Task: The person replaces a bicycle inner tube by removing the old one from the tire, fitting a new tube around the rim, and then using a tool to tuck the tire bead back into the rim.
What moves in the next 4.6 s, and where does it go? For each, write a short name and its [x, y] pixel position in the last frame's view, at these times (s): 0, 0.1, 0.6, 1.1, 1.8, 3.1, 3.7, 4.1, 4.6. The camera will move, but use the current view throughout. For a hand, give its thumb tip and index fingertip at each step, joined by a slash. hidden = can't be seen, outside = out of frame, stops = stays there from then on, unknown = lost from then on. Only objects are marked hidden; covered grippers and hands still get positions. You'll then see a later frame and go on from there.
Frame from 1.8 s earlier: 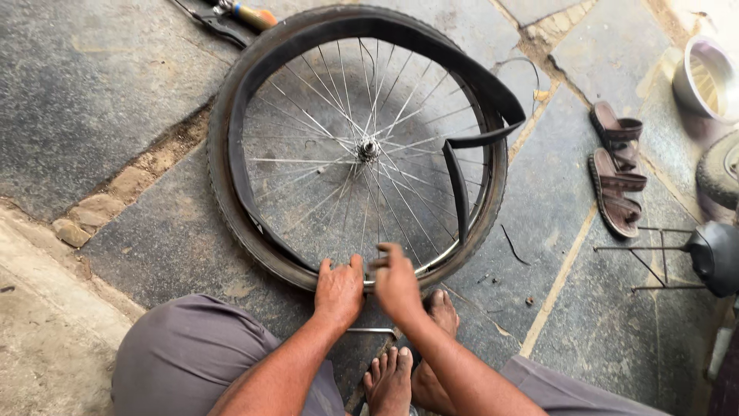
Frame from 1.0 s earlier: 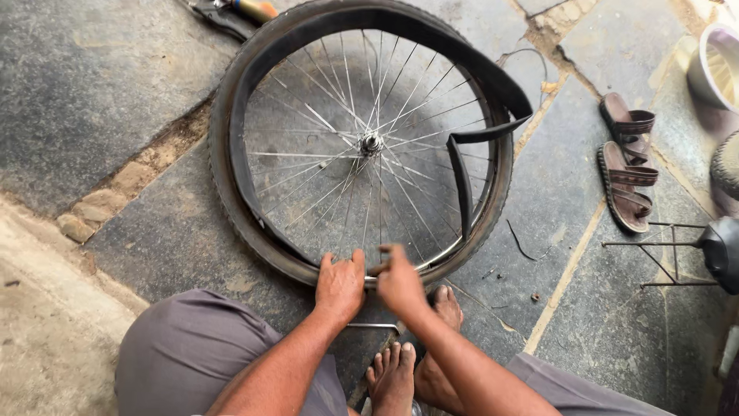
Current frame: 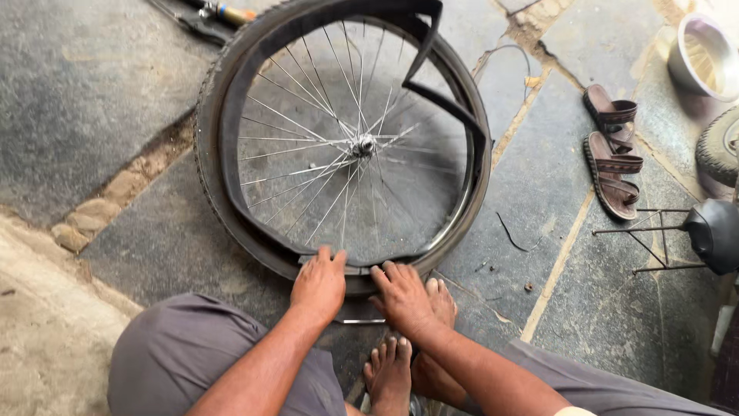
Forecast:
black rubber inner tube: [335, 12] [322, 15] [313, 18] [306, 23] [239, 92] [235, 94] [227, 109] [231, 111] [253, 112]
left hand: [335, 270]/[338, 260] [338, 276]/[340, 265] [339, 280]/[341, 275] [338, 286]/[345, 278] [328, 279]/[331, 271] [296, 267]/[318, 241] [273, 262]/[282, 250] [273, 267]/[282, 258] [272, 267]/[290, 261]
right hand: [376, 300]/[374, 271] [383, 297]/[381, 266] [383, 295]/[383, 278] [388, 293]/[388, 279] [368, 266]/[372, 264] [365, 294]/[361, 286] [365, 297]/[359, 284] [365, 298]/[361, 284] [358, 295]/[356, 276]

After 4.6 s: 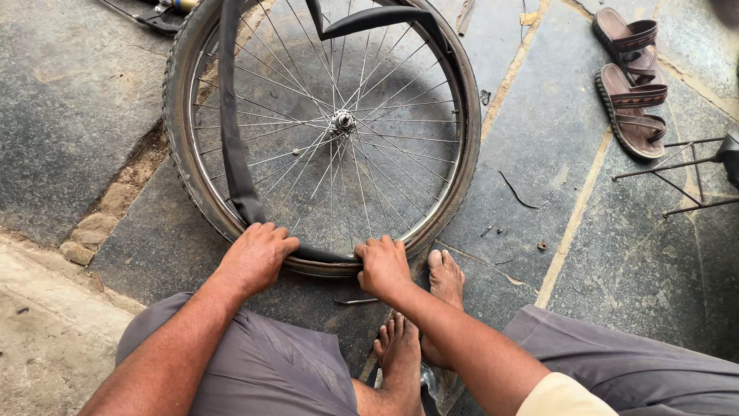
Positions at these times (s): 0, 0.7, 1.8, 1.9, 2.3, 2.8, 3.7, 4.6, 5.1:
black rubber inner tube: [227, 104] [235, 110] [239, 117] [234, 111] [229, 159] [231, 162] [200, 170] [204, 173] [212, 212]
left hand: [273, 257]/[290, 249] [307, 267]/[309, 260] [345, 277]/[344, 254] [328, 253]/[327, 244] [324, 264]/[328, 255] [322, 271]/[332, 243] [336, 275]/[337, 271] [366, 274]/[371, 264] [282, 196]/[286, 188]
right hand: [365, 274]/[360, 255] [359, 283]/[365, 260] [380, 281]/[386, 261] [403, 265]/[405, 248] [369, 255]/[372, 239] [375, 288]/[376, 256] [376, 285]/[374, 270] [404, 270]/[393, 257] [424, 229]/[426, 225]

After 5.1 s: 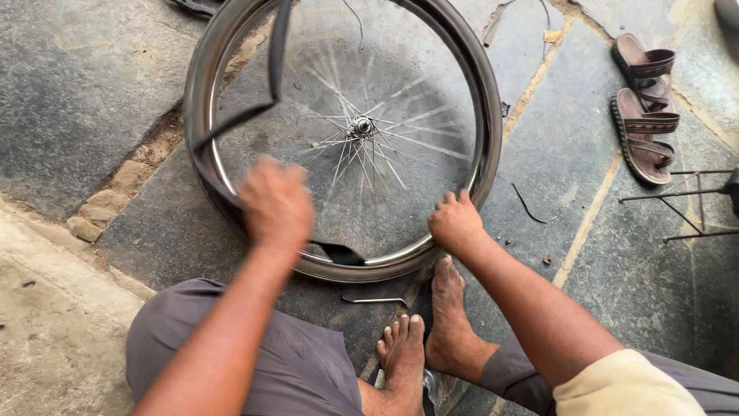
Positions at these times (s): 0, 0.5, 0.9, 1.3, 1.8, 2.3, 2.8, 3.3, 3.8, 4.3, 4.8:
black rubber inner tube: [225, 199] [251, 218] [236, 231] [236, 227] [238, 212] [249, 219] [259, 226] [293, 240] [263, 219] [258, 221] [303, 257]
left hand: [297, 188]/[301, 181] [216, 189]/[190, 188] [335, 258]/[339, 247] [332, 266]/[329, 257] [330, 268]/[329, 269] [357, 271]/[359, 255] [334, 261]/[335, 247] [357, 269]/[353, 263] [345, 278]/[346, 272] [348, 272]/[351, 266] [349, 273]/[352, 247]
right hand: [432, 233]/[433, 229] [402, 255]/[406, 242] [395, 259]/[398, 249] [392, 281]/[393, 259] [394, 279]/[393, 266] [429, 254]/[428, 247] [381, 267]/[377, 245] [386, 287]/[389, 256] [384, 286]/[387, 271] [421, 268]/[418, 253] [396, 281]/[390, 251]

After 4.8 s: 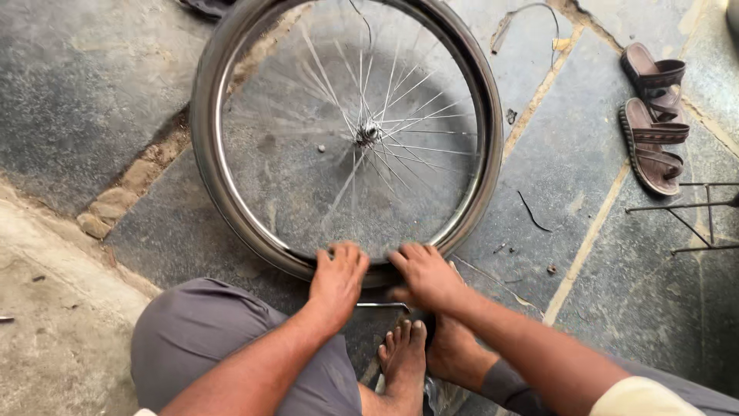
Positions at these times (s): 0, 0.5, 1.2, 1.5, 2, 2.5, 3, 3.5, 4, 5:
left hand: [353, 276]/[357, 251] [356, 274]/[354, 270] [332, 267]/[329, 263] [328, 256]/[324, 254] [364, 277]/[355, 261] [411, 263]/[409, 235] [413, 267]/[411, 253] [388, 274]/[392, 260] [333, 283]/[340, 269] [244, 225]/[249, 225]
right hand: [399, 286]/[395, 256] [406, 285]/[406, 269] [367, 294]/[369, 271] [367, 284]/[365, 270] [388, 280]/[396, 262] [462, 194]/[498, 208] [485, 198]/[470, 214] [487, 159]/[496, 187] [480, 161]/[498, 184] [481, 186]/[479, 205]

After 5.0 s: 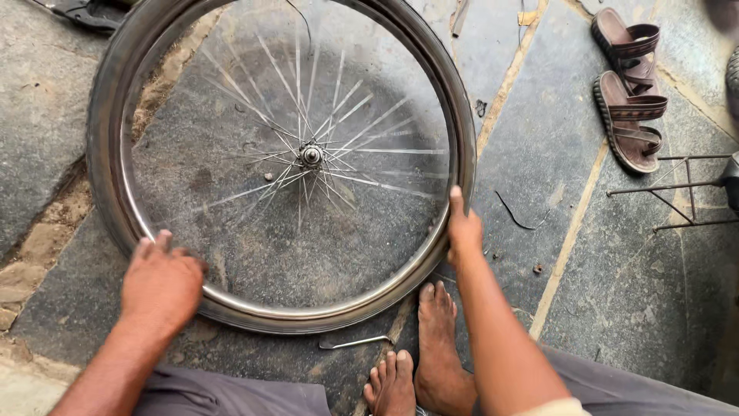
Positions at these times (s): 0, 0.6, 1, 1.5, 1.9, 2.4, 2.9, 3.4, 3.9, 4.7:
left hand: [190, 273]/[198, 268] [164, 245]/[173, 208] [170, 234]/[161, 199] [172, 225]/[147, 185] [181, 221]/[148, 180] [163, 219]/[134, 180] [158, 215]/[120, 177] [168, 217]/[131, 181] [165, 218]/[124, 181] [164, 222]/[118, 188]
right hand: [454, 186]/[454, 202] [465, 173]/[451, 189] [455, 153]/[456, 179] [455, 173]/[471, 193] [470, 153]/[448, 168] [445, 147]/[474, 160] [458, 151]/[458, 168] [441, 140]/[473, 159] [445, 148]/[464, 155] [444, 150]/[461, 164]

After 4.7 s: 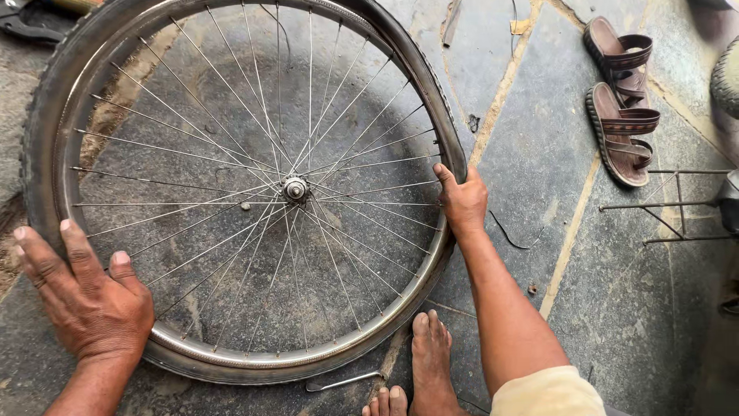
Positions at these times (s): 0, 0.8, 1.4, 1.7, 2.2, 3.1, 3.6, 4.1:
spoked bicycle wheel with tire: [294, 188] [301, 179] [299, 183] [309, 163] [325, 164] stops
bent metal tire lever: [345, 381] [345, 381] [354, 370] [408, 293] [376, 318] [402, 324] [425, 309] [424, 302]
left hand: [124, 257]/[66, 223] [123, 237]/[38, 206] [193, 239]/[201, 220] [370, 308]/[368, 307] [371, 303]/[374, 304] [369, 306]/[374, 309] [383, 307]/[387, 303] [381, 298]/[386, 294]
right hand: [435, 166]/[452, 178] [384, 340]/[406, 341] [393, 359]/[380, 344] [437, 285]/[435, 279] [419, 312]/[419, 307] [415, 353]/[428, 337] [433, 313]/[439, 294] [423, 300]/[432, 273]

